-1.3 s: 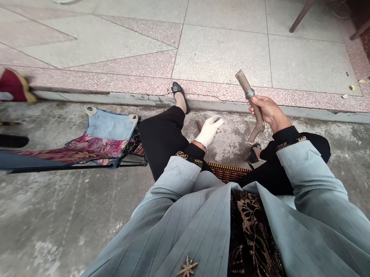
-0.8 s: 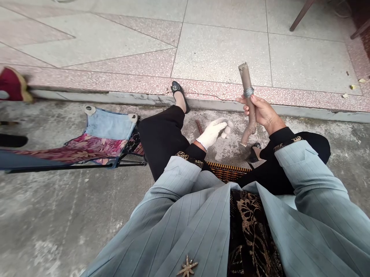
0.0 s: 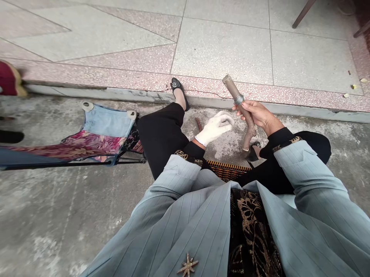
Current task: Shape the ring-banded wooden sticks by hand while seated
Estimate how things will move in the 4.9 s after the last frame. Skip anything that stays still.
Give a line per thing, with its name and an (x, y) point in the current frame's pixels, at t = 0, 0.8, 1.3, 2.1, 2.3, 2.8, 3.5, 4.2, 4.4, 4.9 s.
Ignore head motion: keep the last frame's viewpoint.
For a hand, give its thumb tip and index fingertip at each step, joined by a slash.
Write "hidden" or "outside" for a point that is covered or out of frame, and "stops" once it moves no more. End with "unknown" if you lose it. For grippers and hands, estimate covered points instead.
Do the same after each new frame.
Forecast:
bent wooden stick with metal rings: (243, 109) (245, 107) (247, 105) (251, 101) (254, 99) (254, 101) (256, 100) (276, 88) (261, 97) (242, 108)
left hand: (233, 127)/(234, 126) (224, 120)/(228, 119) (221, 120)/(231, 116) (227, 115)/(229, 114) (225, 116)/(226, 115) (226, 118)/(226, 116) (216, 118)/(211, 121) (222, 124)/(221, 124) (218, 125)/(220, 123) (227, 119)/(229, 122)
right hand: (242, 103)/(237, 106) (245, 101)/(239, 104) (248, 98)/(240, 101) (252, 91)/(244, 96) (255, 88)/(247, 94) (254, 88)/(249, 95) (256, 87)/(251, 94) (280, 74)/(271, 83) (260, 85)/(258, 90) (235, 103)/(235, 107)

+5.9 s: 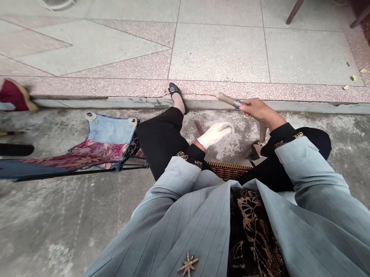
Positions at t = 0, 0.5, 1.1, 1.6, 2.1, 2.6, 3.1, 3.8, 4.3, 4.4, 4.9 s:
bent wooden stick with metal rings: (244, 107) (245, 132) (244, 112) (240, 111) (243, 129) (245, 118) (242, 110) (248, 109) (252, 102) (258, 96) (247, 126)
left hand: (231, 129)/(232, 133) (231, 131)/(231, 134) (228, 126)/(231, 128) (227, 126)/(227, 124) (230, 130)/(228, 129) (231, 126)/(233, 129) (234, 131)/(235, 134) (222, 115)/(231, 125) (219, 113)/(223, 123) (226, 118)/(227, 127) (230, 129)/(232, 131)
right hand: (239, 109)/(240, 111) (244, 138)/(244, 138) (238, 114)/(234, 113) (234, 114)/(233, 110) (241, 134)/(240, 133) (242, 122)/(234, 120) (236, 113)/(237, 110) (244, 112)/(237, 110) (249, 97)/(246, 98) (253, 88)/(252, 91) (247, 130)/(247, 130)

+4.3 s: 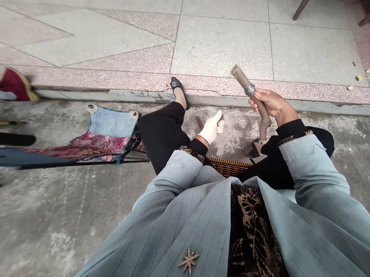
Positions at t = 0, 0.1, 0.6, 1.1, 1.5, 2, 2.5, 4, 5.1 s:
bent wooden stick with metal rings: (256, 99) (261, 93) (249, 123) (251, 106) (246, 111) (248, 116) (244, 120) (245, 127) (245, 131)
left hand: (221, 109)/(225, 119) (228, 114)/(229, 123) (231, 125)/(234, 127) (227, 121)/(228, 124) (234, 129)/(234, 130) (233, 121)/(233, 124) (235, 131)/(235, 134) (232, 132)/(231, 134) (232, 130)/(232, 133)
right hand: (253, 92)/(250, 94) (257, 83)/(255, 88) (248, 127)/(249, 127) (246, 110)/(239, 106) (243, 114)/(240, 110) (243, 122)/(236, 119) (242, 124)/(241, 122) (244, 131)/(244, 131) (246, 136)/(243, 136)

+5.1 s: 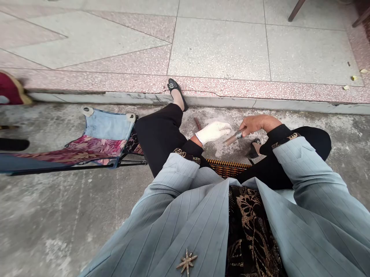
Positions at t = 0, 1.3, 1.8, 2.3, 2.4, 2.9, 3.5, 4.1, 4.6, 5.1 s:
bent wooden stick with metal rings: (243, 132) (240, 123) (243, 110) (241, 130) (241, 132) (239, 119) (241, 132) (242, 114) (239, 124) (233, 108)
left hand: (230, 131)/(230, 134) (230, 125)/(230, 128) (233, 130)/(232, 133) (229, 129)/(230, 132) (229, 129)/(230, 131) (231, 125)/(227, 130) (229, 128)/(229, 131) (231, 129)/(230, 133) (228, 125)/(227, 127) (220, 122)/(219, 124)
right hand: (244, 137)/(241, 137) (237, 129)/(236, 129) (240, 113)/(242, 113) (241, 135)/(243, 135) (240, 137)/(243, 136) (235, 124)/(236, 125) (241, 136)/(242, 137) (239, 118)/(240, 118) (238, 131)/(233, 130) (231, 112)/(230, 112)

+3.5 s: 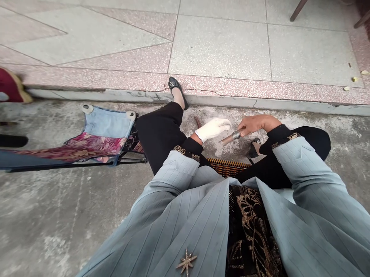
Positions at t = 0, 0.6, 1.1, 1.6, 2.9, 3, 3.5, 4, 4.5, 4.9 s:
bent wooden stick with metal rings: (242, 132) (243, 114) (240, 123) (234, 108) (239, 112) (244, 91) (239, 111) (242, 102) (240, 120) (244, 98)
left hand: (230, 128)/(230, 130) (232, 129)/(231, 132) (229, 124)/(227, 126) (221, 121)/(220, 123) (223, 115)/(223, 120) (223, 111)/(222, 116) (227, 123)/(225, 127) unknown
right hand: (242, 136)/(243, 137) (240, 117)/(241, 117) (239, 130)/(233, 129) (232, 112)/(231, 111) (237, 118)/(232, 120) (240, 94)/(237, 98) (237, 114)/(239, 114) (239, 108)/(233, 108) (239, 124)/(240, 125) (240, 104)/(233, 104)

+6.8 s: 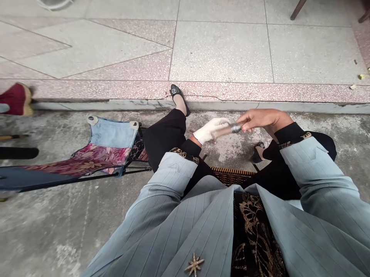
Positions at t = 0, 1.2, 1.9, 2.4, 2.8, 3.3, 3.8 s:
bent wooden stick with metal rings: (243, 125) (244, 113) (245, 137) (247, 108) (246, 129) (248, 106) (244, 137)
right hand: (242, 132)/(237, 133) (241, 120)/(235, 120) (245, 141)/(244, 141) (243, 112)/(243, 112) (246, 134)/(246, 135) (245, 109)/(243, 109) (246, 141)/(244, 141)

